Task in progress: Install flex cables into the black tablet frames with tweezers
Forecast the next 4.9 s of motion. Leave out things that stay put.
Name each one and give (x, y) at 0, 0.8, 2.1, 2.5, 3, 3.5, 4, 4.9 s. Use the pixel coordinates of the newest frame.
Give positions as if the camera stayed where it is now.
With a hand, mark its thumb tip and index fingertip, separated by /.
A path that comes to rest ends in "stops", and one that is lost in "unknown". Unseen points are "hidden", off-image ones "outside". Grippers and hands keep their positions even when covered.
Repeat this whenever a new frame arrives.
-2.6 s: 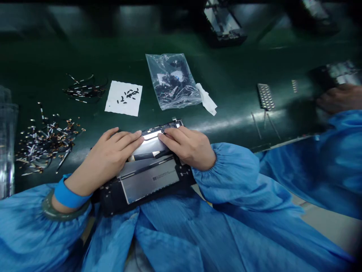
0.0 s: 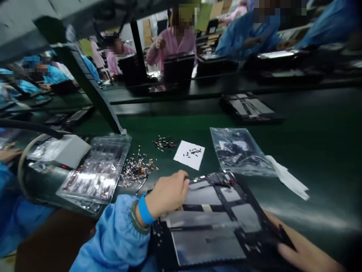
black tablet frame: (212, 223) hidden (130, 122) stops
black tweezers: hidden hidden (190, 153) (195, 150) (183, 157) (167, 159) (172, 161) (166, 164)
left hand: (185, 180)/(185, 177) (126, 187)/(129, 183) (155, 178)/(154, 167) (154, 178)/(153, 167) (155, 179)/(156, 171) (157, 181)/(157, 170) stops

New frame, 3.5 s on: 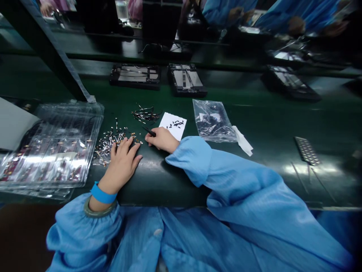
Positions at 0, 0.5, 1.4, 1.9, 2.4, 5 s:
black tweezers: (150, 132) (155, 134) (148, 138) (144, 142) (137, 153) (286, 151)
right hand: (147, 139)/(146, 141) (151, 139)/(148, 137) (147, 142)/(147, 142) (144, 143)/(143, 143) (143, 153)/(142, 147) (298, 138)/(271, 144)

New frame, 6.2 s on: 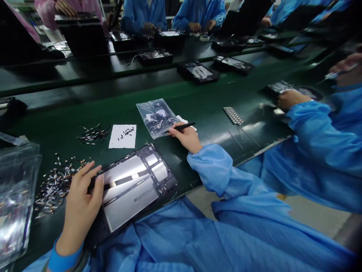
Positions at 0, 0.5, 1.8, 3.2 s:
black tweezers: (182, 127) (129, 153) (119, 155) (116, 153)
left hand: (101, 177)/(101, 167) (125, 182)/(118, 178) (104, 184)/(107, 173) (107, 179)/(111, 173)
right hand: (168, 129)/(171, 130) (114, 165)/(123, 163) (104, 162)/(117, 160) (102, 157)/(113, 158)

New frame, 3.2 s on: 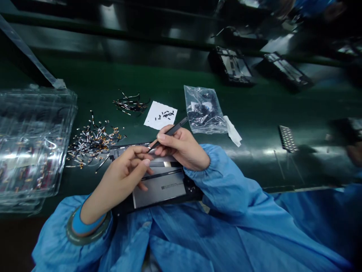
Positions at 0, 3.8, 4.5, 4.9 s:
black tweezers: (169, 134) (186, 128) (157, 186) (126, 191)
thin black adhesive strip: hidden hidden (73, 152) (117, 156)
left hand: (153, 159)/(149, 152) outside (76, 154)/(84, 154) (122, 172)/(131, 163)
right hand: (156, 134)/(159, 138) (182, 120)/(177, 128) (145, 167)/(135, 164) (125, 173)/(121, 166)

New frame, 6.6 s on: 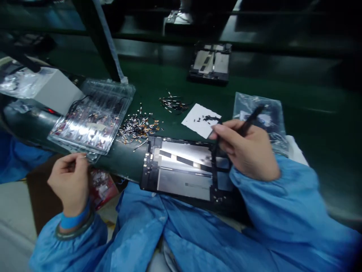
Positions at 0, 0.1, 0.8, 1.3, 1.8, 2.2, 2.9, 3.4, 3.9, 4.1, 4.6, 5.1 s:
black tablet frame: (187, 171) (187, 171) (187, 171) (187, 167) (189, 165) (193, 166) (193, 166) (195, 168) (194, 174) (195, 175) (196, 176) (196, 171)
black tweezers: (247, 125) (246, 133) (223, 148) (188, 155) (189, 157) (204, 163) (202, 161) (222, 163) (209, 148) (213, 141) (215, 140) (214, 146)
thin black adhesive strip: (217, 128) (214, 129) (192, 136) (180, 139) (193, 141) (197, 142) (199, 142) (203, 141) hidden hidden hidden hidden
small pale backing strip: (84, 156) (58, 167) hidden hidden hidden hidden hidden hidden hidden hidden hidden hidden
left hand: (86, 157)/(85, 155) (72, 171)/(70, 170) (60, 174)/(61, 178) (164, 148)/(166, 145) (181, 149)/(188, 148) (180, 148)/(192, 145) (180, 148)/(191, 145) (180, 148)/(191, 146) (181, 151)/(187, 148) (179, 149)/(188, 146) stops
right hand: (209, 127)/(213, 133) (210, 134)/(217, 134) (209, 146)/(205, 141) (201, 150)/(195, 148) (203, 150)/(196, 148) (216, 155)/(204, 148) (212, 152)/(205, 147) (225, 156)/(223, 147) (208, 151)/(208, 150) (209, 144)/(210, 142) (209, 145)/(209, 144) (213, 148)/(217, 143)

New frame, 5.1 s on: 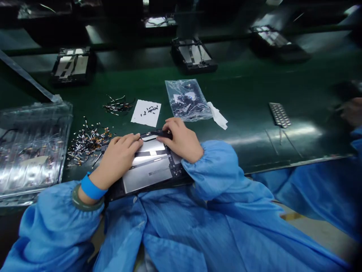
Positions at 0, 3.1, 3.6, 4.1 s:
black tablet frame: (147, 162) (78, 59) (41, 57) (41, 57)
black tablet frame: (194, 55) (194, 55) (151, 55) (115, 56)
left hand: (134, 148)/(142, 144) (92, 126)/(78, 112) (105, 132)/(104, 121) (99, 121)/(98, 117)
right hand: (160, 136)/(162, 131) (107, 50)/(110, 59) unknown

